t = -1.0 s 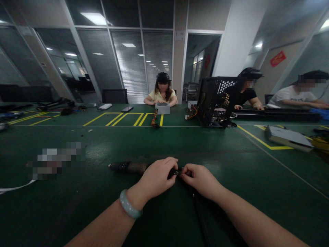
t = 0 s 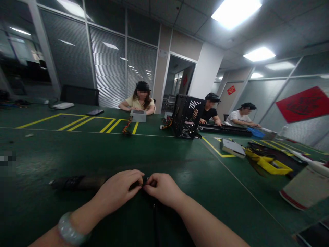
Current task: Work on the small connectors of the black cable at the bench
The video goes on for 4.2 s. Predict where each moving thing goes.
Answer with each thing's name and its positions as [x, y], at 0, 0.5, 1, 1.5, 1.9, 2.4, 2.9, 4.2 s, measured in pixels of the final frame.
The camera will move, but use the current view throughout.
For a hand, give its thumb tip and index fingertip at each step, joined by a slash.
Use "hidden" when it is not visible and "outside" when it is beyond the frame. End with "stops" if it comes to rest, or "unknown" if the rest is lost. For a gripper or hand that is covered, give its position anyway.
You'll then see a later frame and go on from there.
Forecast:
right hand: [146, 188]/[146, 188] [146, 186]/[146, 187] [147, 185]/[147, 186] [146, 186]/[144, 187] [146, 186]/[145, 187] [147, 186]/[146, 186] [147, 185]/[146, 187] [147, 181]/[146, 181]

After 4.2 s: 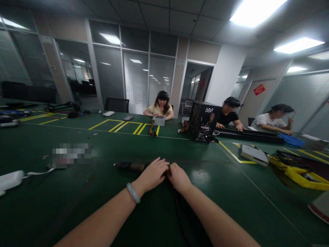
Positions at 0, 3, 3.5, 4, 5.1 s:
black corded electric screwdriver: [141, 167] [253, 184] hidden hidden [143, 165]

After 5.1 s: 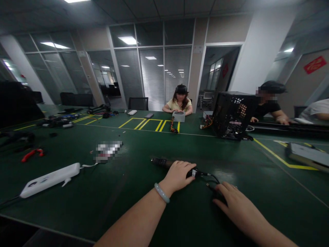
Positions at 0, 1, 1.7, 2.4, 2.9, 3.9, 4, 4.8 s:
left hand: [195, 178]/[197, 165] [198, 176]/[200, 167] [201, 171]/[201, 169] stops
right hand: [217, 200]/[215, 192] [206, 172]/[206, 173] [207, 173]/[207, 174] [206, 173]/[205, 173] [205, 173]/[204, 174] [206, 173]/[206, 176] stops

